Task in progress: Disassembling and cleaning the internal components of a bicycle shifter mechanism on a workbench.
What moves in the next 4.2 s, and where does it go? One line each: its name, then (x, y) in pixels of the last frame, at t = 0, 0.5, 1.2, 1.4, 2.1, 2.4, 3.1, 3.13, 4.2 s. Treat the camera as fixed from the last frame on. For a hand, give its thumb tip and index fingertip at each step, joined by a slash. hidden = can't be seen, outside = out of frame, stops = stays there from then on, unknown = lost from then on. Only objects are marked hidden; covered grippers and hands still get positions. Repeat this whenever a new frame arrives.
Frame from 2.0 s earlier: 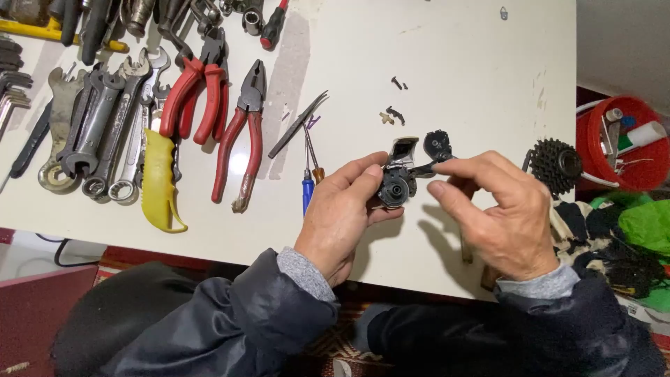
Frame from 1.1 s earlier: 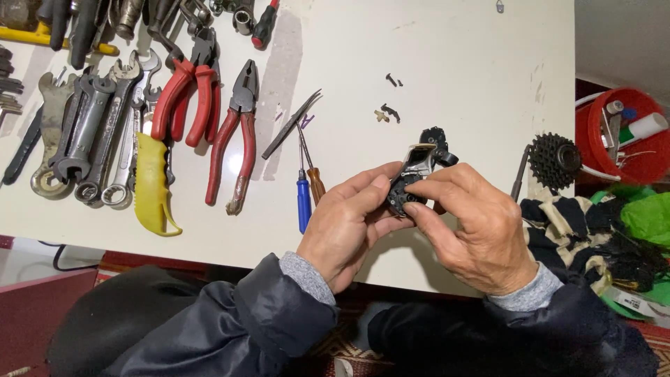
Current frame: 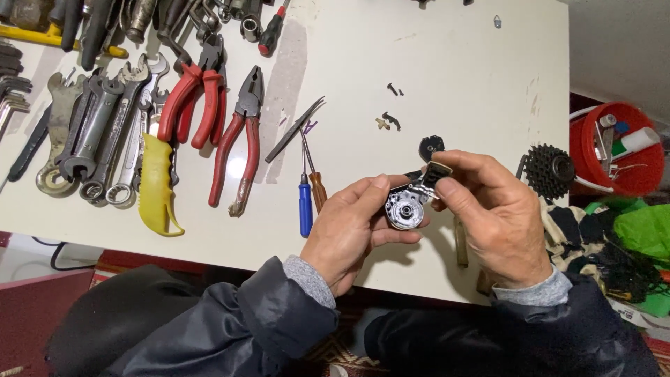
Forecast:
silver shifter housing with dial window: (421, 190) (424, 197) (430, 191) (437, 200) (445, 199) (443, 200) (446, 194) (446, 194) (428, 206)
black round internal shifter mechanism: (404, 208) (402, 209) (401, 194) (406, 198) (414, 195) (412, 197) (417, 193) stops
left hand: (381, 178)/(407, 182) (380, 173)/(404, 188) (397, 214)/(395, 157) (402, 224)/(405, 159) (407, 221)/(411, 161) (407, 222)/(409, 162) (402, 215)/(407, 163) (403, 214)/(407, 163) (411, 220)/(405, 169)
right hand: (442, 192)/(436, 158) (451, 188)/(435, 163) (446, 198)/(436, 169) (431, 219)/(425, 188) (439, 213)/(438, 190) (439, 219)/(435, 195) (440, 210)/(444, 173) (440, 210)/(443, 175) (439, 210)/(436, 188)

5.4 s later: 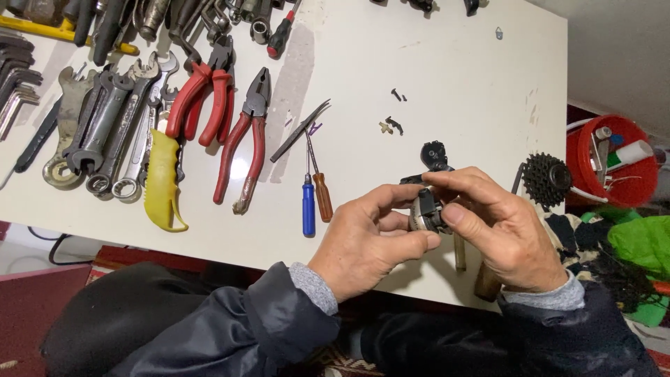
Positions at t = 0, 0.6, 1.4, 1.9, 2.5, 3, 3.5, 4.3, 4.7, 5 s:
silver shifter housing with dial window: (417, 216) (439, 220) (423, 233) (430, 231) (430, 235) (462, 239) (462, 240) (458, 239) (458, 240) (441, 227)
black round internal shifter mechanism: (430, 208) (435, 214) (441, 230) (448, 229) (444, 229) (443, 222) (445, 224) (443, 223) (445, 223) (463, 217)
left hand: (425, 244)/(422, 194) (426, 247)/(427, 196) (428, 256)/(434, 209) (433, 258)/(439, 209) (427, 253)/(432, 207) (421, 244)/(429, 203) (425, 245)/(431, 206) (423, 246)/(431, 203) (422, 245)/(431, 202) (423, 243)/(431, 193)
right hand: (450, 214)/(428, 181) (450, 240)/(436, 200) (461, 227)/(446, 216) (468, 222)/(460, 217) (466, 224)/(451, 210) (450, 255)/(435, 192) (450, 259)/(438, 199) (445, 256)/(439, 195) (451, 256)/(443, 190) (460, 252)/(460, 185)

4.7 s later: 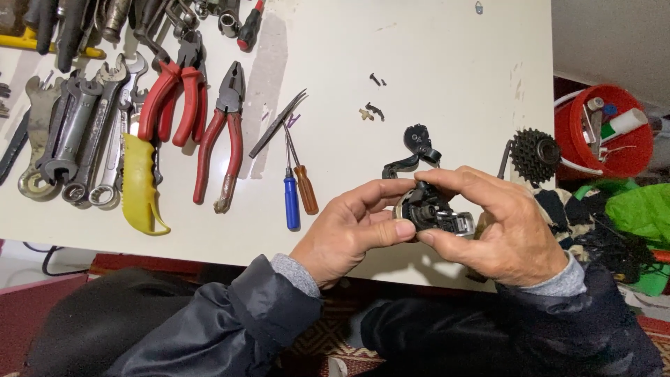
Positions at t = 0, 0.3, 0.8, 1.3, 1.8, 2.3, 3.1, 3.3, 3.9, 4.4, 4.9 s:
silver shifter housing with dial window: (440, 223) (422, 211) (414, 204) (406, 205) (396, 203) (394, 202) stops
black round internal shifter mechanism: (425, 206) (443, 199) (447, 191) (462, 173) (431, 190) (410, 193) (408, 193) (408, 192) (403, 198) stops
left hand: (404, 230)/(413, 187) (404, 228)/(412, 178) (394, 221)/(405, 174) (381, 217)/(390, 178) (370, 207)/(379, 176) (369, 205)/(373, 173) (369, 206)/(373, 174) (369, 205)/(374, 175) (371, 212)/(382, 178) stops
right hand: (433, 239)/(422, 174) (443, 235)/(438, 167) (446, 228)/(442, 162) (455, 199)/(462, 151) (437, 215)/(431, 168) (396, 222)/(403, 184) (396, 221)/(403, 183) (393, 221)/(406, 181) (418, 238)/(422, 186) (416, 229)/(417, 202) (415, 234)/(416, 207)

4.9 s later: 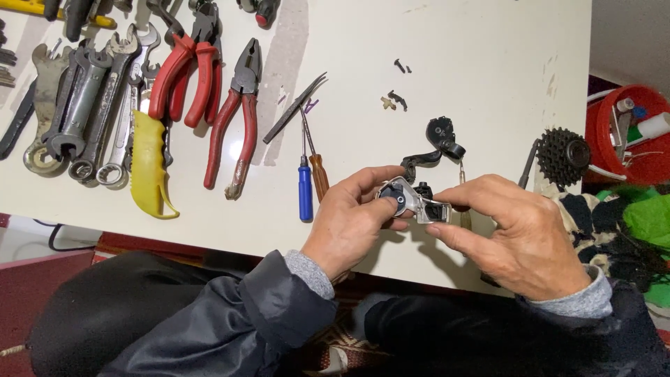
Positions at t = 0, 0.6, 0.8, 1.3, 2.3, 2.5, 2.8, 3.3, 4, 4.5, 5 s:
right hand: (436, 232)/(439, 204) (436, 235)/(441, 207) (435, 237)/(439, 207) (436, 236)/(438, 208) (434, 240)/(437, 211) (433, 241)/(438, 211) (432, 239)/(439, 214) (431, 240)/(439, 214) stops

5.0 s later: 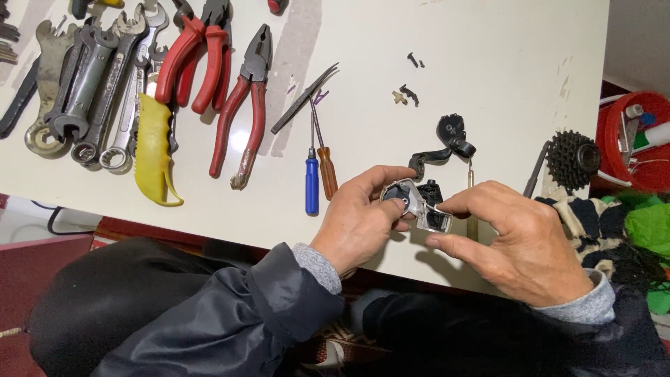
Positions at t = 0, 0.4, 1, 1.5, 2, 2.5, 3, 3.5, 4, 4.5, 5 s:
silver shifter housing with dial window: (417, 204) (412, 206) (410, 210) (411, 211) (410, 210) (412, 210) (411, 211) (410, 203) (399, 203) (490, 160) (489, 159)
left hand: (395, 208)/(414, 178) (390, 209)/(412, 176) (393, 209)/(410, 181) (395, 211)/(416, 184) (393, 210)/(414, 182) (391, 209)/(413, 181) (389, 213)/(413, 180) (378, 166)/(410, 173) (369, 169)/(406, 179) (379, 200)/(405, 175) (383, 210)/(405, 156)
right hand: (433, 240)/(445, 215) (422, 247)/(439, 220) (416, 250)/(434, 227) (412, 255)/(433, 228) (414, 256)/(432, 226) (415, 255)/(436, 226) (415, 254)/(434, 224) (414, 240)/(435, 215) (405, 243)/(413, 223) (497, 193)/(520, 167) (496, 192)/(520, 167)

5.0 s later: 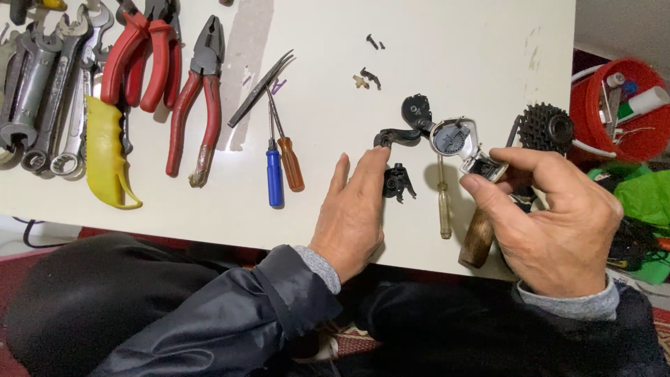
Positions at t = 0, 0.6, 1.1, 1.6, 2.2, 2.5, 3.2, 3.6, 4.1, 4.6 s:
silver shifter housing with dial window: (467, 149) (451, 159) (433, 160) (417, 171) (419, 172) (417, 173) (428, 184) (434, 184) (431, 180) (410, 177)
left hand: (366, 204)/(385, 148) (372, 199)/(388, 139) (400, 177)/(397, 143) (386, 174)/(388, 145) (397, 172)/(400, 137) (398, 175)/(402, 131) (398, 178)/(415, 142) (401, 177)/(417, 147) (400, 176)/(415, 147) (390, 177)/(401, 158)
right hand: (475, 181)/(498, 155) (458, 190)/(478, 161) (444, 193)/(461, 161) (426, 207)/(442, 178) (437, 210)/(438, 179) (429, 210)/(428, 175) (453, 198)/(419, 168) (468, 186)/(421, 170) (462, 188)/(420, 169) (429, 206)/(416, 182)

